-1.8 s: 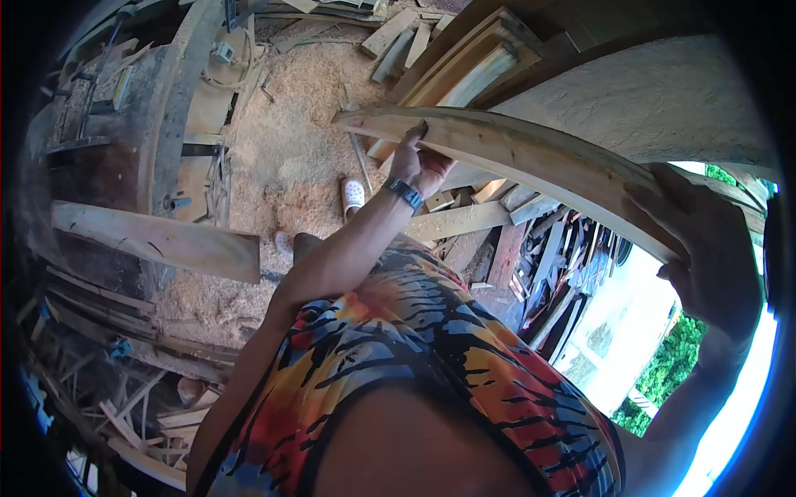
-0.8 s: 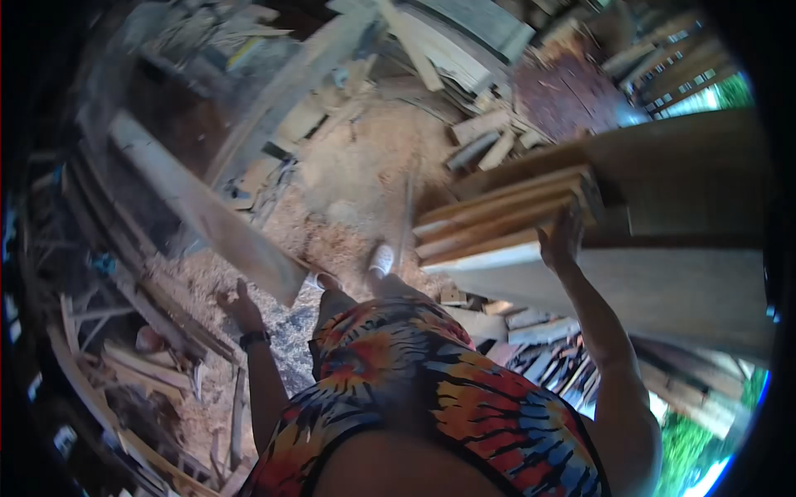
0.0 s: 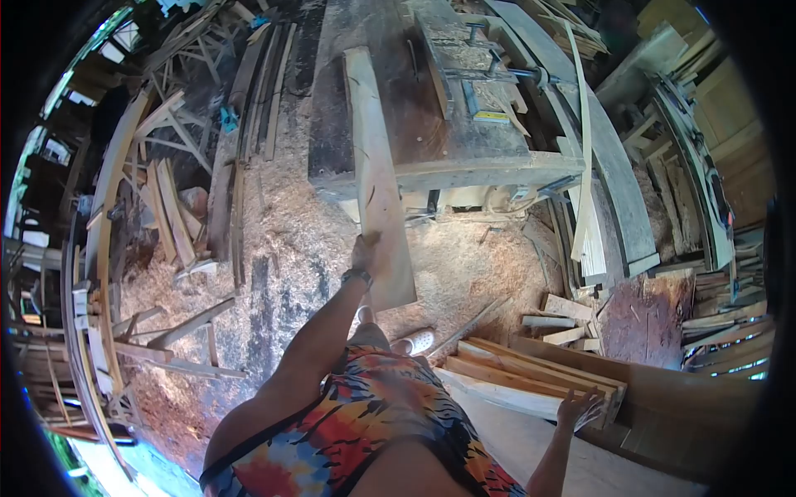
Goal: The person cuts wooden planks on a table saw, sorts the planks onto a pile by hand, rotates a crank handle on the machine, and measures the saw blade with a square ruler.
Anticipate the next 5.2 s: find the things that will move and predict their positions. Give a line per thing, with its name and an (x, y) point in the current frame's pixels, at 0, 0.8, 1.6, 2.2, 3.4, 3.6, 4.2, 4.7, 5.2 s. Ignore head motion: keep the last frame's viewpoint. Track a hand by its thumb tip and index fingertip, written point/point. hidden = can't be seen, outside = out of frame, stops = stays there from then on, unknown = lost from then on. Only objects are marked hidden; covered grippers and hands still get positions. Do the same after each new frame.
wide wooden plank with dark streaks: (378, 180) (447, 251) (451, 224) (449, 201) (439, 163) (436, 147) (426, 119) (427, 108) (422, 93)
left hand: (385, 234)/(370, 236) (436, 258)/(421, 225) (435, 220)/(420, 189) (432, 205)/(418, 175) unknown
right hand: (573, 391)/(598, 385) (480, 394)/(490, 382) (479, 356)/(482, 349) (477, 340)/(479, 334) (470, 285)/(473, 282) (468, 267)/(471, 265) (464, 223)/(462, 226) (461, 195)/(460, 198) (456, 173)/(455, 178)

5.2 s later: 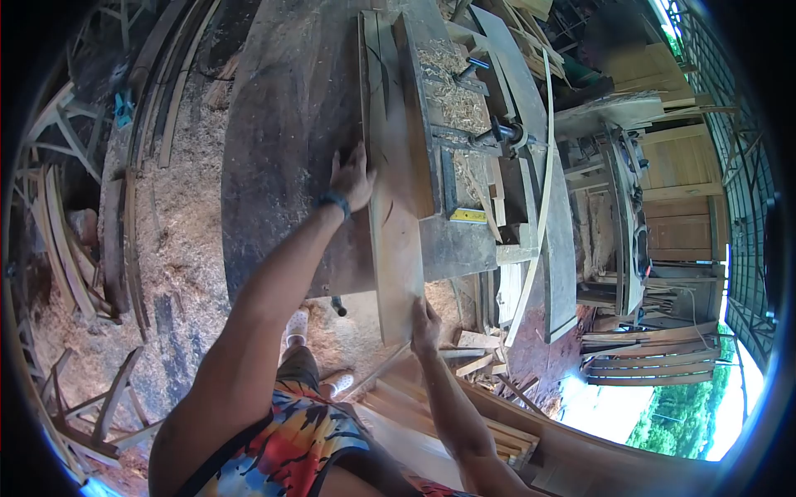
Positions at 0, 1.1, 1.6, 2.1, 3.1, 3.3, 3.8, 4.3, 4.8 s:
wide wooden plank with dark streaks: (393, 174) (392, 155) (390, 139) (390, 130) (389, 106) (388, 109) (388, 107) (404, 88) (400, 261)
left hand: (373, 173)/(361, 146) (371, 176)/(363, 148) (368, 157)/(362, 131) (373, 194)/(364, 162) (372, 172)/(364, 142) (372, 169)/(364, 140) (375, 184)/(369, 165) (401, 152)/(384, 170) (348, 246)/(311, 207)
right hand: (420, 301)/(413, 295) (376, 310)/(418, 273) (373, 281)/(417, 250) (370, 268)/(416, 235) (367, 237)/(414, 214) (368, 235)/(415, 213) (371, 232)/(415, 211) (399, 219)/(447, 190) (458, 405)/(498, 378)

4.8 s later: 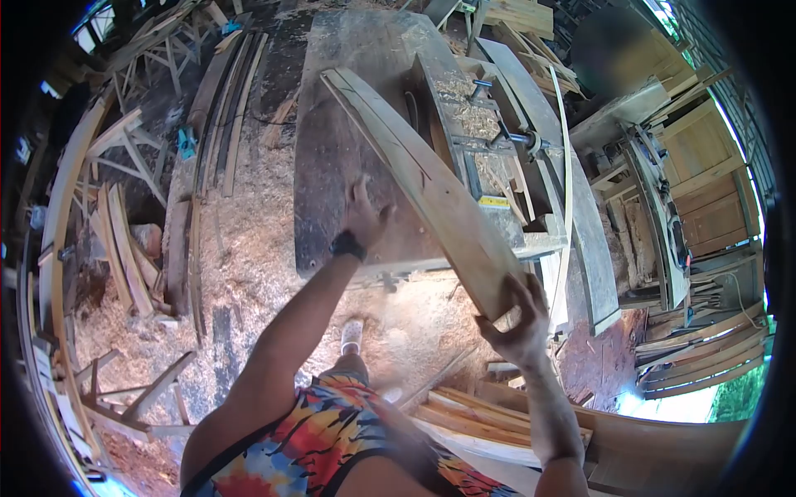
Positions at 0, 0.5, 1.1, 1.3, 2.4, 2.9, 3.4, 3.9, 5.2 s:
wide wooden plank with dark streaks: (423, 184) (610, 285) (464, 313) (443, 337) (447, 310) (447, 294) (444, 273) (443, 249) (439, 233)
left hand: (392, 205)/(365, 175) (574, 306)/(549, 276) (468, 309)/(464, 300) (437, 314)/(435, 313) (438, 302)/(415, 275) (436, 290)/(415, 262) (432, 262)/(412, 235) (428, 235)/(408, 210) (427, 211)/(407, 188)
right hand: (487, 316)/(514, 277) (686, 415)/(716, 380) (451, 469)/(491, 443) (445, 476)/(475, 455) (449, 452)/(471, 421) (446, 441)/(470, 410) (444, 422)/(469, 387) (440, 398)/(466, 361) (438, 373)/(462, 334)

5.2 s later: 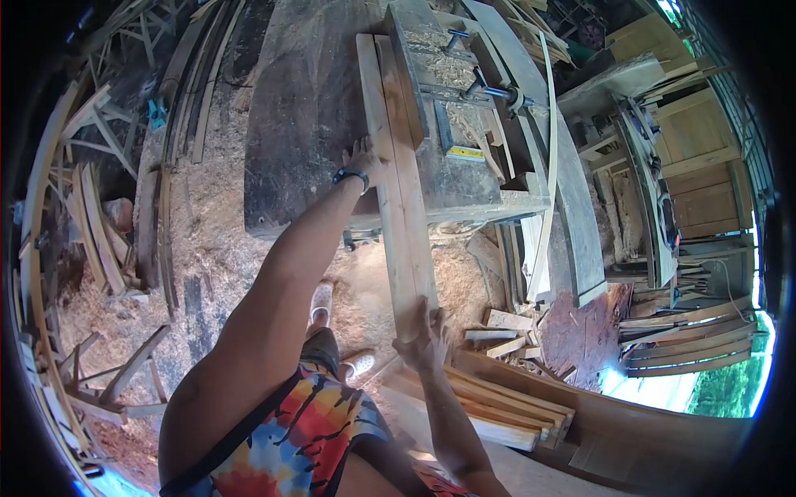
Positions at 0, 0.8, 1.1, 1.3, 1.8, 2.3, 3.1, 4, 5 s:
wide wooden plank with dark streaks: (400, 184) (395, 385) (288, 401) (235, 434) (153, 473) (109, 423) (70, 348) (121, 319) (102, 319)
left hand: (389, 161)/(368, 137) (407, 375)/(411, 366) (338, 378)/(346, 371) (286, 381)/(296, 374) (196, 395)/(200, 387) (160, 365)/(166, 359) (130, 325)/(134, 320) (174, 311)/(175, 310) (141, 317)/(141, 327)
right hand: (399, 343)/(426, 299) (438, 475)/(457, 465) (438, 460)/(448, 454) (416, 460)/(415, 447) outside/(260, 477) (197, 442)/(169, 407) (126, 355)/(116, 324) (144, 300)/(144, 289) (139, 309)/(140, 302)

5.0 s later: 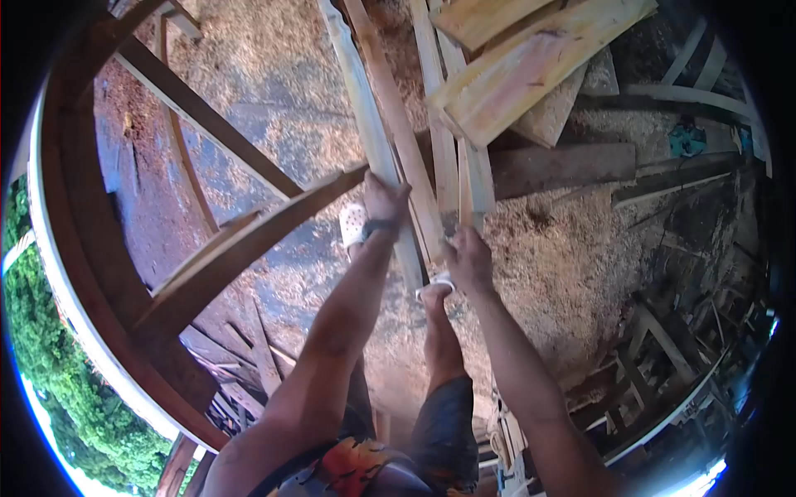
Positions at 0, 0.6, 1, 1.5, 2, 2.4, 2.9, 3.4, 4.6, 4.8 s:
short pale knotty plank: (438, 112) (427, 110) (426, 105) (406, 116) (389, 120) (381, 119) (405, 123) (413, 130) stops
left hand: (404, 182)/(375, 170) (412, 190)/(381, 164) (408, 194)/(384, 166) (402, 198)/(378, 188) (406, 193)/(379, 181) (376, 173)/(386, 166) (388, 187)/(386, 185) (333, 223)/(323, 223) (465, 453)/(456, 445) (444, 449)/(432, 440)
right hand: (441, 240)/(454, 227) (426, 169)/(446, 138) (436, 151)/(459, 137) (418, 204)/(438, 185) (407, 195)/(428, 167) (401, 201)/(423, 170) (432, 273)/(449, 243) (434, 428)/(434, 428) (492, 470)/(491, 459) (494, 468)/(493, 457)

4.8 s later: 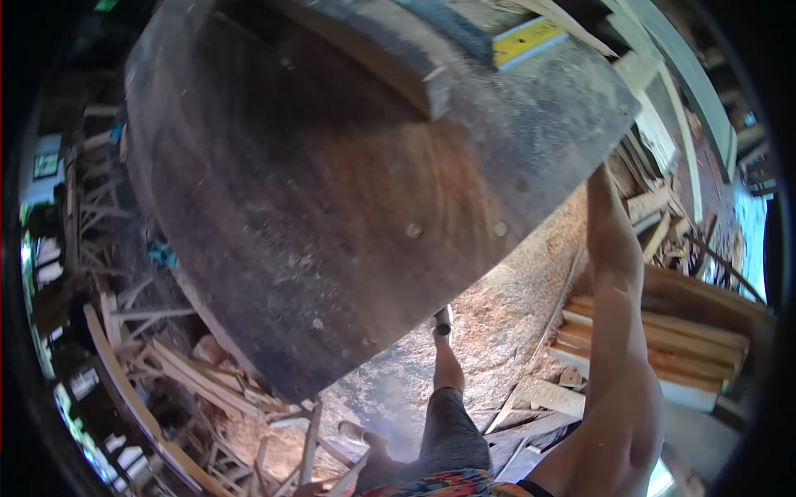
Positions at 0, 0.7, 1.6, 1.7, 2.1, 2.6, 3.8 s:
left hand: (316, 459)/(322, 458) (354, 471)/(357, 471) (341, 463)/(345, 463) stops
right hand: (593, 126)/(580, 128) (436, 350)/(441, 338) (292, 413)/(279, 405) (290, 411)/(279, 402) (282, 415)/(270, 414) (297, 411)/(286, 406) (299, 438)/(297, 427)

